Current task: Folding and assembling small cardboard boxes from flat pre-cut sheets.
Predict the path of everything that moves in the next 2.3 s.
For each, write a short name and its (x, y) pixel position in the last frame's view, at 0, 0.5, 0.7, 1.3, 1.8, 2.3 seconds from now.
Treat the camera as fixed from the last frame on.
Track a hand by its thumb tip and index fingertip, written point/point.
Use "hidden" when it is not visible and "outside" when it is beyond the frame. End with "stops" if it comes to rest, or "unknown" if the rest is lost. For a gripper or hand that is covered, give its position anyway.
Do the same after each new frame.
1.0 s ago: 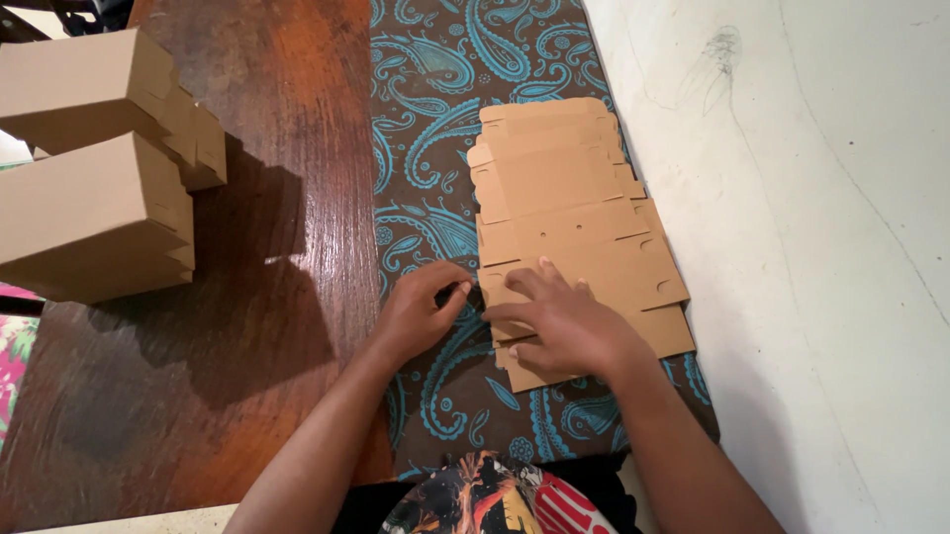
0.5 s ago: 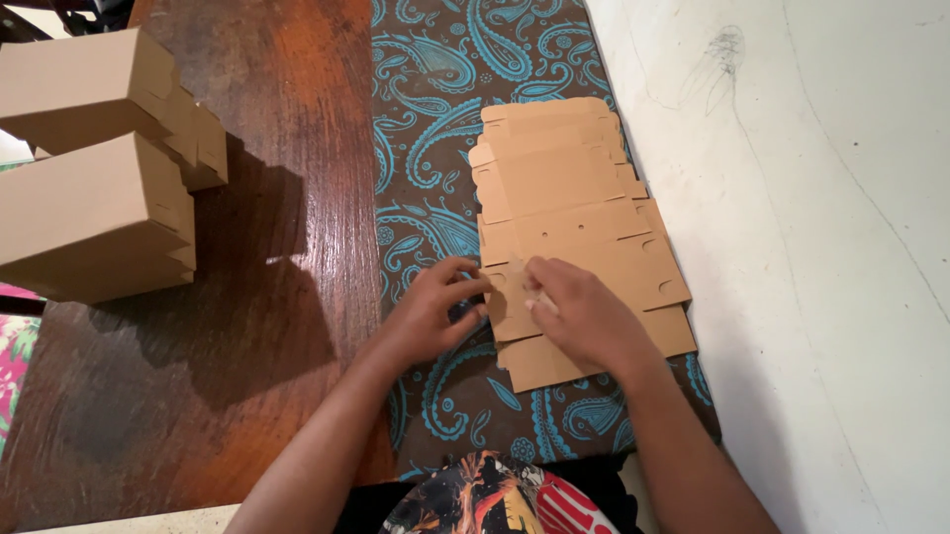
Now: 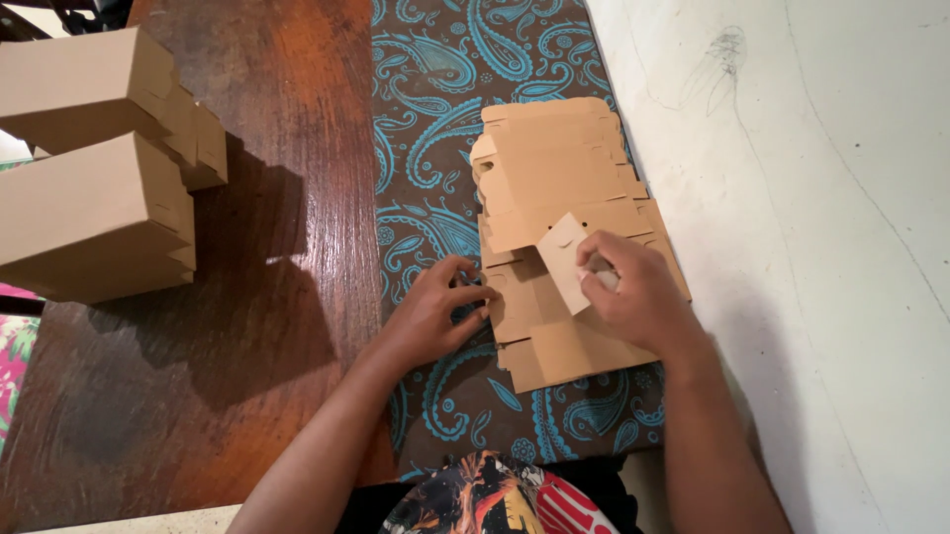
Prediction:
flat pre-cut brown cardboard sheet: (579, 223) (588, 217) (608, 216) (641, 181) (712, 148) (719, 177)
right hand: (585, 281)/(581, 270) (644, 253)/(628, 237) (666, 240)/(647, 222) (741, 174)/(719, 152) (881, 156)/(861, 97) (890, 250)/(827, 137)

